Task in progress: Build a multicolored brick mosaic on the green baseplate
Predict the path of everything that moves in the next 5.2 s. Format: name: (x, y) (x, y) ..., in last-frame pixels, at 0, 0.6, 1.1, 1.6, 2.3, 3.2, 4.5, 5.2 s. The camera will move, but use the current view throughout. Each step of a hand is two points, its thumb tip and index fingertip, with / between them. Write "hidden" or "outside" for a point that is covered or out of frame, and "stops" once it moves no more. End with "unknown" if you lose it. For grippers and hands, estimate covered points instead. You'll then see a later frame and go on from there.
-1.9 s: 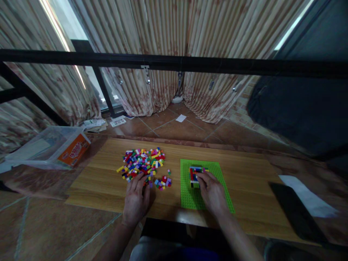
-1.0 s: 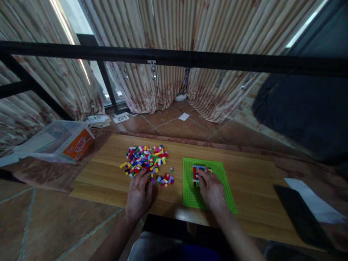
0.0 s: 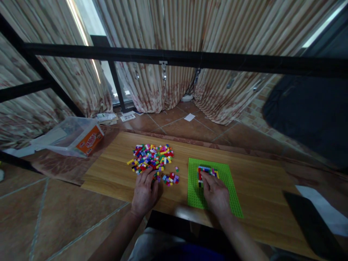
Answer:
small pale brick: (177, 169) hidden hidden (207, 187) (208, 182) hidden hidden hidden
right hand: (206, 181)/(200, 174) (177, 167)/(176, 169) (181, 178)/(176, 182) (209, 189)/(206, 188) (211, 183)/(207, 183) (210, 178)/(202, 170) (208, 173)/(206, 167) (208, 174)/(206, 167)

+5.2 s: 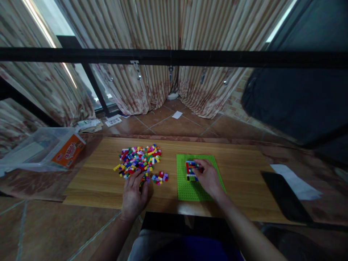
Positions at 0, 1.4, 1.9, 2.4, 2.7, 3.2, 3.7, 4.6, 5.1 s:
left hand: (147, 182)/(146, 174) (147, 182)/(146, 174) (147, 182)/(146, 174) (146, 182)/(146, 174) (147, 182)/(147, 174) (146, 182)/(146, 174) (149, 182)/(148, 173) (152, 185)/(152, 173) (169, 183)/(173, 181)
right hand: (195, 167)/(193, 161) (193, 173)/(189, 174) (193, 174)/(189, 173) (194, 172)/(192, 168) (193, 171)/(193, 166) (193, 171)/(193, 165) (177, 183)/(172, 178) (163, 177)/(161, 177) (172, 181)/(170, 177)

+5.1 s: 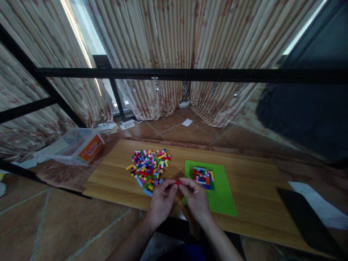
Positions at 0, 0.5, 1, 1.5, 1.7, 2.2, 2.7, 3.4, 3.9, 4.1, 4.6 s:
small red brick: (178, 183) (186, 193) (177, 188) stops
left hand: (177, 186)/(180, 185) (187, 196)/(189, 198) (177, 191)/(178, 189) stops
right hand: (180, 184)/(179, 181) (189, 197)/(184, 196) (206, 183)/(201, 183) (202, 180)/(198, 181) (202, 180)/(198, 178) (203, 178)/(199, 176) (204, 178)/(202, 175) (181, 191)/(177, 189) (197, 188)/(192, 185) (209, 184)/(206, 182) (204, 181)/(200, 181)

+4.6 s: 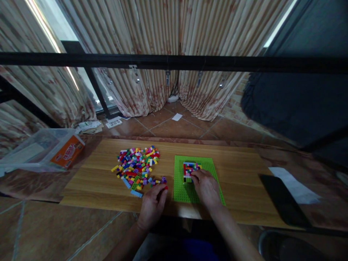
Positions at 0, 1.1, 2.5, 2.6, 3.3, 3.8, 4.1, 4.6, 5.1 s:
small red brick: (166, 188) (167, 189) (160, 173) stops
small yellow brick: hidden hidden (157, 183) (158, 183) (173, 191) (168, 187) (163, 186) stops
small pink brick: hidden hidden (166, 183) (167, 183) (175, 190) (194, 180) (193, 175) hidden hidden
left hand: (165, 191)/(168, 188) (167, 192)/(169, 189) (155, 189)/(157, 175) (156, 187)/(157, 174) (174, 193)/(179, 191) (168, 190)/(170, 187) (161, 189)/(164, 185) stops
right hand: (193, 176)/(190, 176) (194, 172)/(193, 168) (169, 184)/(165, 181) (169, 184)/(165, 183) (177, 192)/(173, 189) (196, 183)/(191, 180) (196, 176)/(192, 176) (195, 175)/(191, 173) (195, 173)/(193, 171)

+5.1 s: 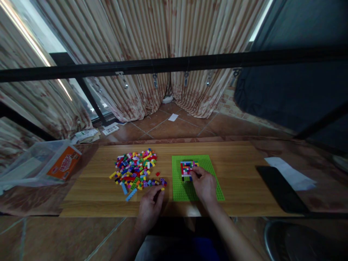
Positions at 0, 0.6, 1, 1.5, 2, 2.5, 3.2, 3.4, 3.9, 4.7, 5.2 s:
small yellow brick: (163, 189) (163, 189) (165, 192) (166, 193) (191, 177) hidden hidden hidden hidden hidden hidden
left hand: (163, 192)/(164, 188) (162, 192)/(165, 186) (165, 196)/(168, 191) (166, 197)/(168, 195) (166, 196)/(168, 194) (165, 195)/(169, 194) (165, 195)/(169, 195) (165, 195)/(169, 195) (166, 196)/(169, 194) (149, 192)/(128, 178) (151, 186)/(140, 171)
right hand: (193, 171)/(191, 170) (195, 174)/(192, 171) (169, 195)/(164, 191) (168, 195)/(164, 193) (194, 179)/(190, 177) (192, 173)/(190, 172) (197, 169)/(196, 165) (194, 169)/(197, 163) (193, 170)/(195, 164) (180, 183)/(178, 174) (159, 182)/(154, 174)

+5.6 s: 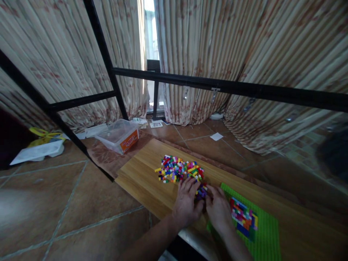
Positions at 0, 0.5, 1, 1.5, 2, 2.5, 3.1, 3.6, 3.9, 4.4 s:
pile of multicolored bricks: (181, 171) (183, 173) (181, 171) (181, 170) (181, 170) (182, 171) (185, 174) (184, 171) (184, 171) (188, 172)
left hand: (201, 203)/(202, 184) (161, 182)/(163, 174) (167, 190)/(173, 181) (168, 183)/(173, 182) (170, 183)/(175, 179) (171, 186)/(175, 181) (173, 190)/(179, 186) (181, 196)/(188, 187) (173, 190)/(180, 189) (166, 186)/(173, 185)
right hand: (209, 194)/(205, 186) (189, 193)/(184, 187) (182, 187)/(177, 182) (182, 183)/(179, 183) (177, 178)/(174, 173) (188, 179)/(185, 177) (203, 179)/(200, 180) (184, 198)/(181, 192) (193, 201)/(187, 199) (192, 203)/(189, 199)

